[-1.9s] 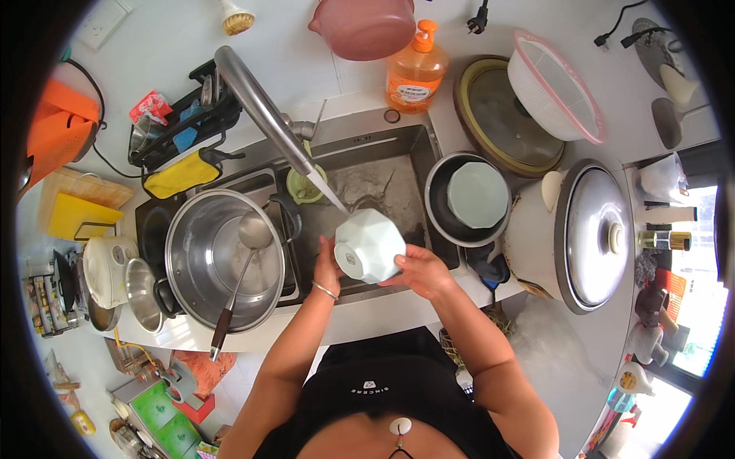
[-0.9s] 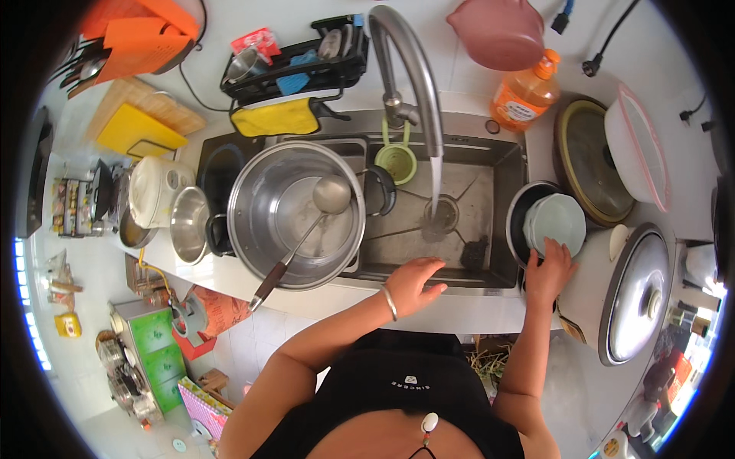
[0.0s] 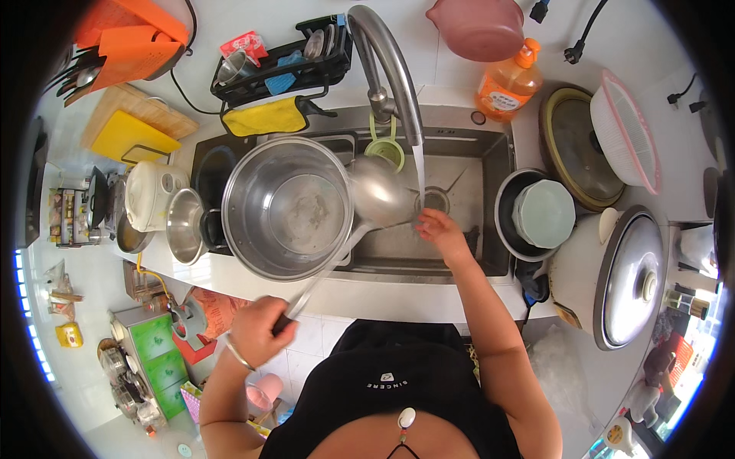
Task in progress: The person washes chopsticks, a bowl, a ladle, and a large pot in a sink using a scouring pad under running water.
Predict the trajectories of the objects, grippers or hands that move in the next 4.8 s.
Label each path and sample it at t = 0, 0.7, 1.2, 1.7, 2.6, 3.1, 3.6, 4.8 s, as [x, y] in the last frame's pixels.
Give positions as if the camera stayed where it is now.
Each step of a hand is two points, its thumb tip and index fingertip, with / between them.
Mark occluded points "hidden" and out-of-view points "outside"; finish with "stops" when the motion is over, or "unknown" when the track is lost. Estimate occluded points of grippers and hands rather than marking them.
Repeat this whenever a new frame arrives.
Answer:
steel ladle with dark handle: [348, 243] [411, 236] [404, 243] [409, 245] [422, 215] [393, 242] [411, 248] [429, 207]
steel wool scouring pad: [465, 239] [464, 233] [417, 216] [424, 218] [412, 223] [409, 217] hidden hidden
left hand: [296, 323]/[284, 313] [405, 265]/[398, 261] [396, 260]/[395, 261] [398, 255]/[398, 257] [400, 246]/[400, 243] [378, 263]/[382, 247] [361, 294]/[375, 266] [431, 216]/[432, 224]
right hand: [428, 223]/[426, 211] [459, 235]/[471, 225] [420, 220]/[421, 215] [424, 224]/[424, 221] [419, 231]/[408, 216] [416, 238]/[408, 220] [426, 207]/[425, 202] [425, 215]/[423, 195]

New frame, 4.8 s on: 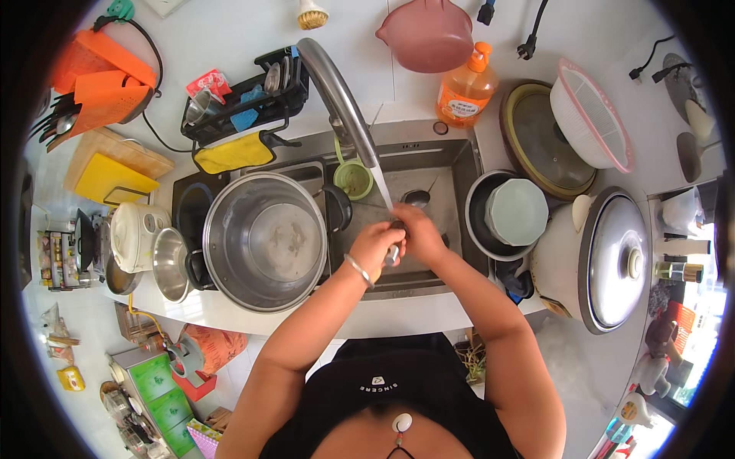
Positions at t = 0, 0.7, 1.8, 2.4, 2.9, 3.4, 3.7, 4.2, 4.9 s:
steel ladle with dark handle: [402, 223] [482, 185] hidden hidden [700, 164] stops
large steel pot with black handles: [265, 241] [265, 241] [265, 241] [265, 241] [265, 241] [265, 241] [265, 241] [301, 263] [318, 254]
curved steel faucet: [338, 94] [338, 94] [338, 94] [338, 94] [338, 94] [338, 94] [338, 94] [319, 89] [284, 110]
left hand: [401, 233]/[404, 240] [408, 281]/[402, 257] [408, 305]/[402, 291] [401, 306]/[398, 287] [407, 324]/[401, 307] [259, 299]/[284, 300] [257, 292]/[261, 288] [272, 299]/[279, 291] [281, 294]/[288, 286]
right hand: [398, 231]/[393, 212] [484, 192]/[491, 177] unknown

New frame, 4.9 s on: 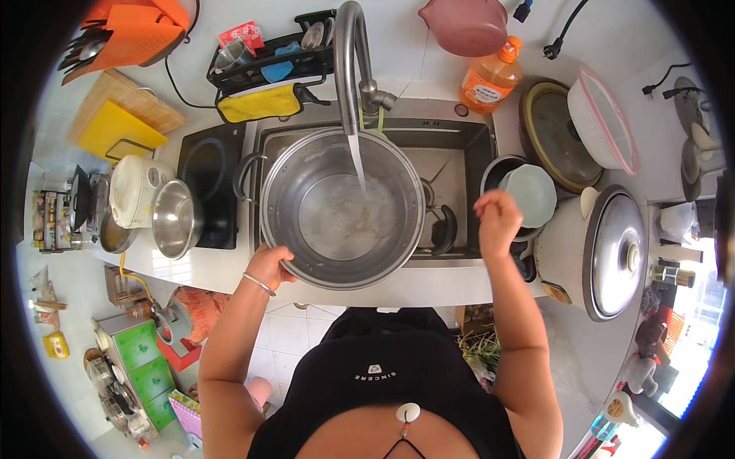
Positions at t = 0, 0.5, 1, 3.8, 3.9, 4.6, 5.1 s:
steel wool scouring pad: [439, 233] [451, 221] [467, 204] [313, 254] [325, 256] [284, 219] [385, 215]
large steel pot with black handles: [342, 208] [340, 203] [330, 205] [316, 206] stops
left hand: [291, 251]/[297, 244] [290, 250]/[295, 238] [294, 247]/[301, 234] [293, 251]/[302, 241] [292, 250]/[301, 240] [273, 226]/[299, 243] [292, 247]/[301, 237]
right hand: [483, 201]/[477, 197] [431, 237]/[441, 221] [463, 215]/[482, 188] [325, 252]/[323, 247] [340, 265]/[336, 260] [281, 225]/[289, 233] [372, 244]/[381, 231]

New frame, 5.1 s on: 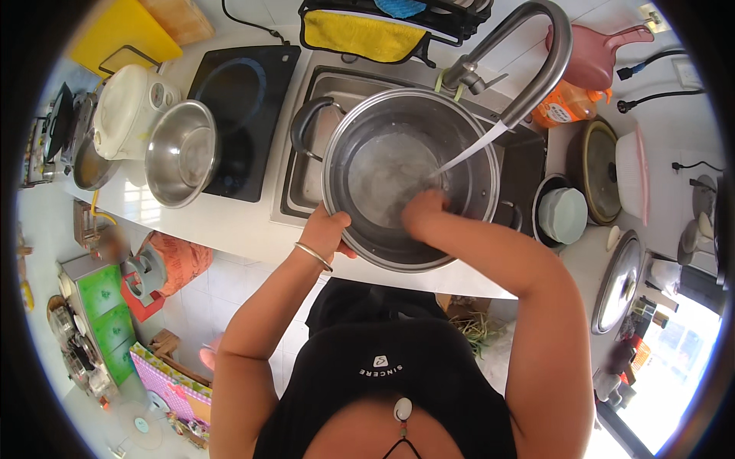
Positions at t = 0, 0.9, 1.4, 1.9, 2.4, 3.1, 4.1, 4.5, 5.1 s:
steel wool scouring pad: [434, 195] [465, 183] [392, 229] [450, 123] [422, 215] [407, 217] stops
large steel pot with black handles: [411, 180] [419, 180] [415, 180] [415, 179] [417, 178] [415, 178] [411, 176] [409, 218] [400, 270]
left hand: [347, 215]/[353, 204] [355, 213]/[360, 195] [351, 212]/[357, 195] [353, 215]/[359, 199] [357, 218]/[363, 204] [353, 219]/[360, 201] [348, 216]/[350, 205] [355, 283]/[354, 266] [386, 336]/[385, 327]
right hand: [414, 222]/[422, 209] [469, 201]/[462, 187] [395, 241]/[399, 243] [471, 118]/[465, 118] [436, 227]/[431, 224] [441, 197]/[435, 177] [485, 176]/[487, 182] [487, 182]/[493, 182] [459, 210]/[466, 200]

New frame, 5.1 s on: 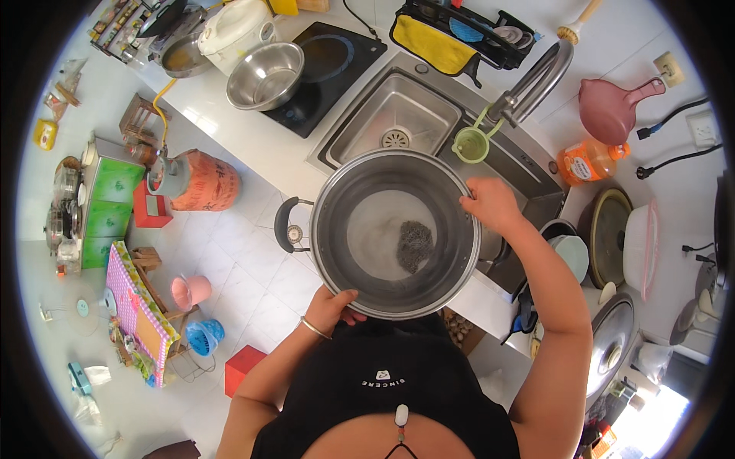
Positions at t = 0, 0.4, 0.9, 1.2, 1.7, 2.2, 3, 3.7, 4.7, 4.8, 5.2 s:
steel wool scouring pad: [413, 246] [422, 232] [427, 206] [392, 214] [347, 255] [368, 176] [401, 213] [405, 226] [438, 198] [457, 228] [365, 201]
left hand: [356, 291]/[358, 289] [291, 215]/[286, 198] [305, 200]/[309, 203] [306, 198]/[312, 202] [305, 198]/[305, 208] [304, 196]/[305, 206] [306, 199]/[307, 204] [309, 198]/[311, 204] [306, 195]/[307, 196] stops
right hand: [466, 202]/[475, 198] [420, 263]/[416, 235] [413, 221]/[420, 197] [387, 227]/[385, 210] [342, 254]/[342, 248] [347, 188]/[347, 193] [381, 235]/[377, 211] [402, 234]/[384, 223] [427, 220]/[416, 207] [446, 251]/[435, 243] [348, 192]/[344, 201]

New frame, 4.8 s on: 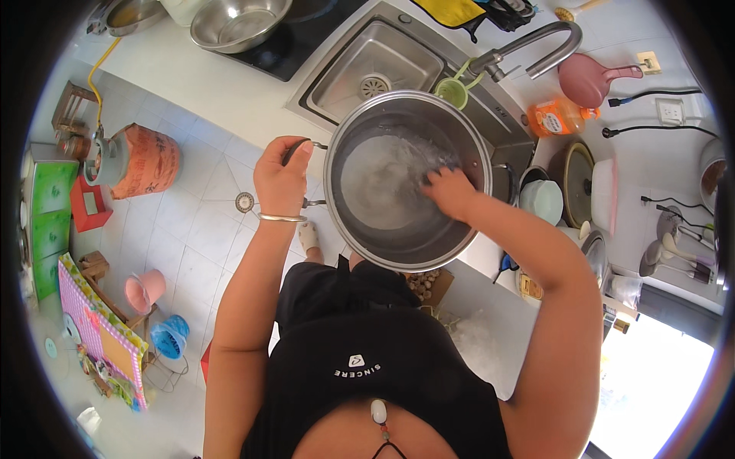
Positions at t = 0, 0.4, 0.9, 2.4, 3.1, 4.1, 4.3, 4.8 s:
steel wool scouring pad: [435, 176] [345, 152] [348, 147] [399, 193] [413, 164] [406, 173] [401, 195] [401, 188]
right hand: [440, 197]/[426, 190] [340, 140]/[335, 151] [341, 155]/[338, 147] [404, 202]/[396, 201] [413, 162]/[409, 159] [396, 192]/[396, 170] [398, 222]/[392, 192] [388, 209]/[378, 191]

